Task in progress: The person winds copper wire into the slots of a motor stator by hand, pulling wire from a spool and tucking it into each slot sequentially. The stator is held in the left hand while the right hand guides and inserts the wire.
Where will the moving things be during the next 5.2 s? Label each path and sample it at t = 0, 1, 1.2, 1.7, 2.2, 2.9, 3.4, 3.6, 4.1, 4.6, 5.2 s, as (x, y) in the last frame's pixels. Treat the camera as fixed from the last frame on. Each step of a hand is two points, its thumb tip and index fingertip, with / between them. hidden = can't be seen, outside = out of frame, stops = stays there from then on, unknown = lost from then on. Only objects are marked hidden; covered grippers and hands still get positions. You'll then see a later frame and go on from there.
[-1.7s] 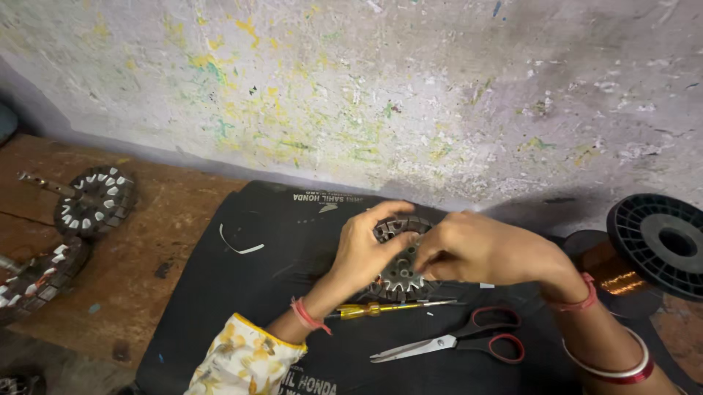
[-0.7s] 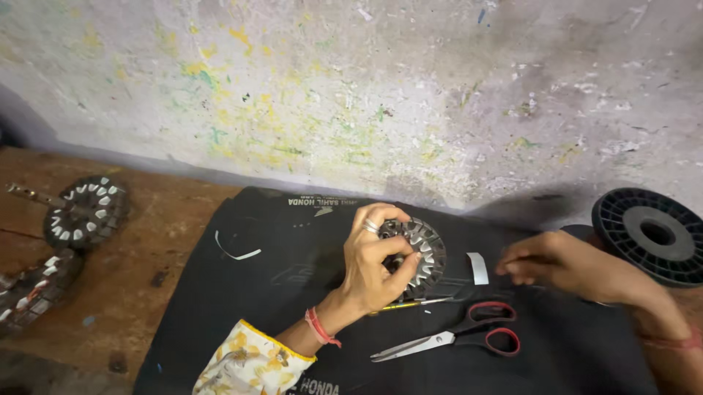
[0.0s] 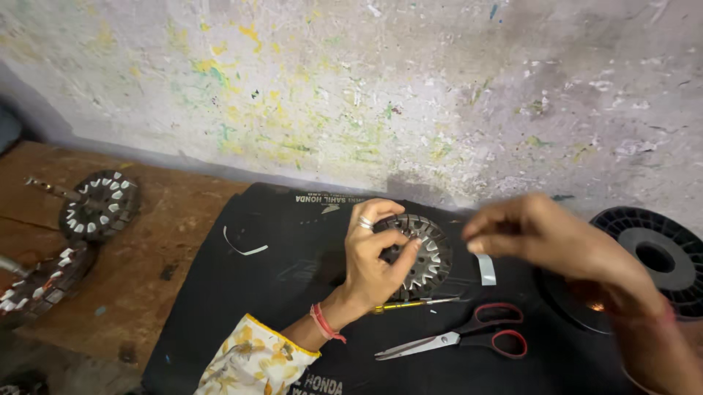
thin copper wire strand: (464, 242) (407, 213) (409, 213) (411, 216) (419, 216) (423, 216) (428, 215) (433, 212) (444, 235) (439, 264) (437, 269)
left hand: (417, 242)/(407, 242) (407, 230)/(397, 235) (409, 230)/(393, 221) (416, 233)/(397, 190) (417, 241)/(409, 199) (420, 239)/(415, 199) (415, 242)/(413, 200) (417, 242)/(411, 201) (417, 242)/(410, 202) (417, 243)/(415, 202) (419, 248)/(416, 205)
right hand: (475, 252)/(461, 236) (410, 207)/(410, 206) (415, 209)/(413, 207) (419, 216)/(414, 213) (427, 220)/(422, 216) (430, 217)/(426, 214) (433, 218)/(429, 215) (445, 212)/(440, 205) (451, 238)/(441, 231) (448, 270)/(436, 262) (446, 273)/(438, 267)

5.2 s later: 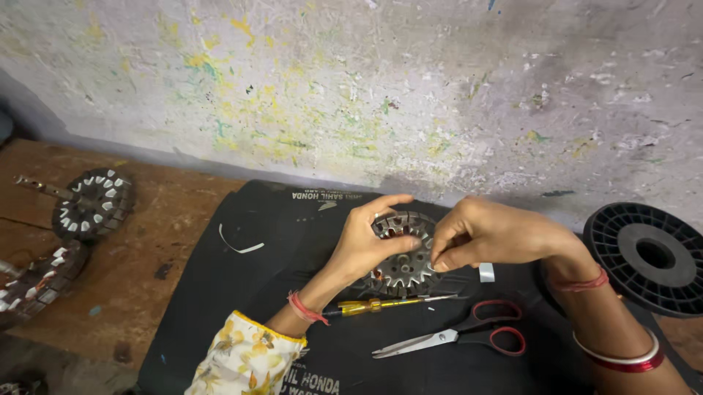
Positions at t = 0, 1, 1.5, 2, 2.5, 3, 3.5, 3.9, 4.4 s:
black spool of copper wire: (628, 267) (628, 267) (619, 268) (623, 237) (615, 232) (631, 246) (641, 246) stops
thin copper wire strand: (432, 267) hidden hidden hidden hidden hidden (460, 197) (406, 197) (402, 201)
left hand: (414, 245)/(412, 202) (435, 271)/(428, 265) (429, 269)/(422, 265) (424, 262)/(418, 262) (422, 263)/(416, 261) (415, 268)/(413, 264) (406, 244)/(399, 247) (411, 243)/(397, 258) (411, 240)/(397, 254)
right hand: (441, 271)/(433, 265) (512, 208)/(515, 194) (581, 218)/(652, 192) (589, 205)/(662, 161) (590, 218)/(646, 165) (579, 233)/(593, 177) (465, 198)/(467, 195) (413, 193)/(413, 188) (406, 199)/(408, 196)

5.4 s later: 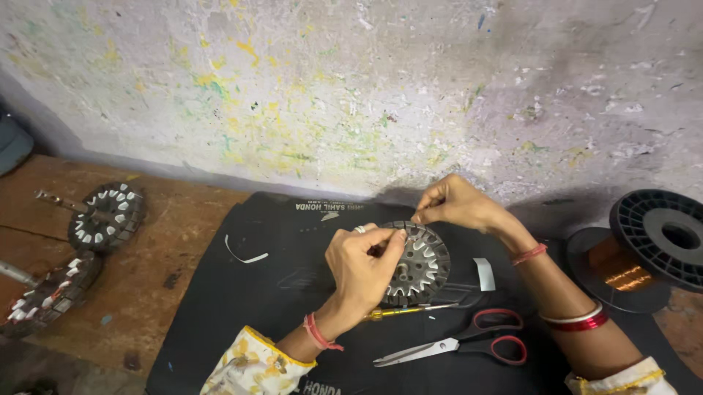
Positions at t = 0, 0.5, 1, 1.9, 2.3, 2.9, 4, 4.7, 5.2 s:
thin copper wire strand: (413, 223) (421, 222) (425, 225) (433, 220) (444, 210) (449, 279) (440, 287) (438, 288) (409, 219)
left hand: (401, 233)/(397, 236) (409, 236)/(390, 189) (403, 228)/(400, 195) (409, 246)/(411, 213) (409, 246)/(412, 229) (409, 247)/(408, 216) (409, 247)/(409, 209) (411, 249)/(406, 216) (411, 248)/(402, 207)
right hand: (418, 222)/(417, 218) (428, 225)/(422, 222) (432, 230)/(426, 226) (440, 219)/(439, 213) (453, 209)/(448, 205) (457, 284)/(444, 279) (450, 293)/(439, 288) (446, 294)/(437, 288) (416, 218)/(410, 215)

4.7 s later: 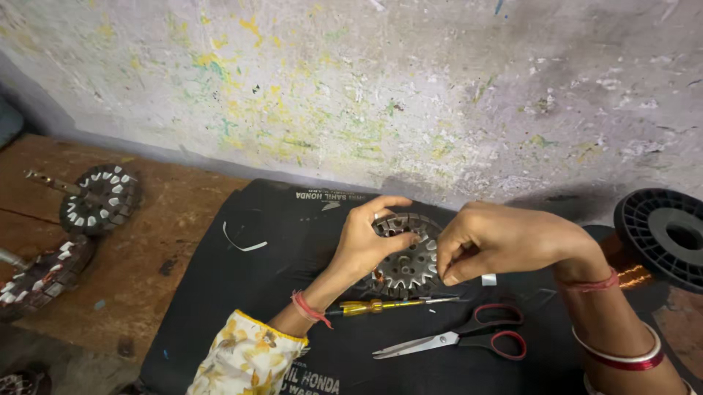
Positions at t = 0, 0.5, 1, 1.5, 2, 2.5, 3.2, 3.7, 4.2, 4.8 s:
thin copper wire strand: (442, 279) (413, 209) (408, 208) (409, 209) (414, 207) (412, 209) (408, 211) (412, 213) (435, 216) (436, 247)
left hand: (415, 240)/(411, 205) (415, 238)/(407, 197) (418, 237)/(421, 207) (416, 238)/(414, 229) (416, 240)/(417, 234) (417, 240)/(419, 233) (414, 230)/(398, 183) (413, 236)/(403, 193) (412, 239)/(406, 198) (413, 239)/(406, 199)
right hand: (451, 286)/(441, 280) (421, 208)/(415, 205) (414, 206)/(409, 208) (412, 206)/(412, 210) (418, 204)/(416, 206) (417, 206)/(415, 208) (414, 215)/(409, 218) (421, 217)/(416, 219) (443, 217)/(438, 217) (447, 250)/(434, 249)

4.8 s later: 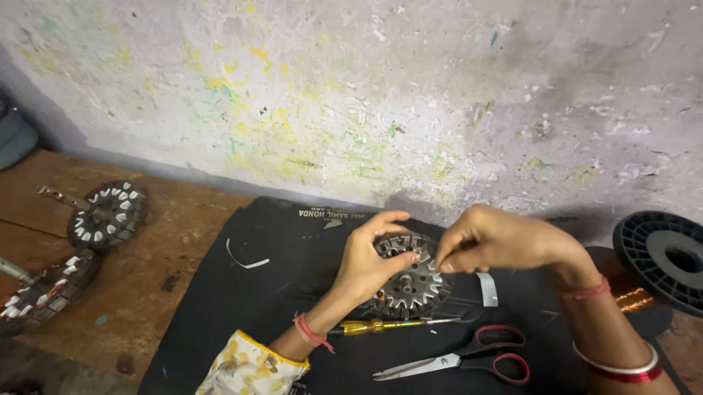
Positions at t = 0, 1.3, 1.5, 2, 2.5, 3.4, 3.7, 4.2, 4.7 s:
black spool of copper wire: (644, 275) (645, 273) (651, 277) (638, 261) (636, 272) stops
thin copper wire strand: (437, 268) hidden hidden hidden hidden (410, 223) (412, 227) (415, 231) (416, 234)
left hand: (414, 259)/(408, 218) (412, 277)/(423, 273) (411, 277)/(422, 274) (405, 276)/(410, 279) (406, 294)/(409, 290) (405, 264)/(409, 255) (411, 260)/(418, 247) (407, 253)/(400, 228) (414, 252)/(404, 203)
right hand: (448, 271)/(436, 270) (595, 227)/(666, 233) (622, 245)/(673, 225) (609, 235)/(669, 202) (548, 287)/(546, 225) (416, 220)/(416, 219) (418, 225)/(416, 225) (422, 229)/(418, 227) (424, 235)/(418, 233)

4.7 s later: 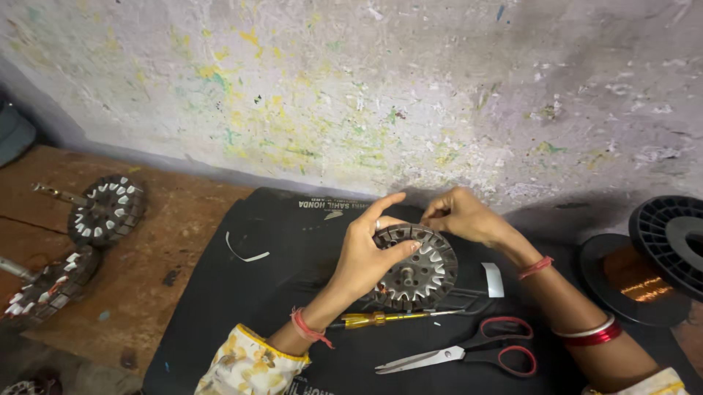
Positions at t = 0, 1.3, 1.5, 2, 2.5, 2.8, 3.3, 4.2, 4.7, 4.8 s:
thin copper wire strand: (420, 226) (448, 211) (448, 232) (452, 282) (451, 299) (433, 253) (409, 221) (422, 224) (430, 227) (431, 228)
left hand: (417, 246)/(406, 195) (415, 250)/(414, 220) (415, 250)/(413, 218) (414, 251)/(410, 219) (410, 251)/(406, 211) (405, 263)/(423, 263) (411, 249)/(401, 252) (408, 249)/(409, 204) (416, 249)/(412, 212) (414, 250)/(413, 216)
right hand: (428, 227)/(422, 225) (459, 212)/(454, 210) (459, 233)/(450, 228) (466, 285)/(447, 283) (464, 303)/(448, 298) (441, 256)/(430, 251) (415, 218)/(412, 216) (429, 231)/(421, 230) (438, 228)/(432, 227) (440, 230)/(433, 229)

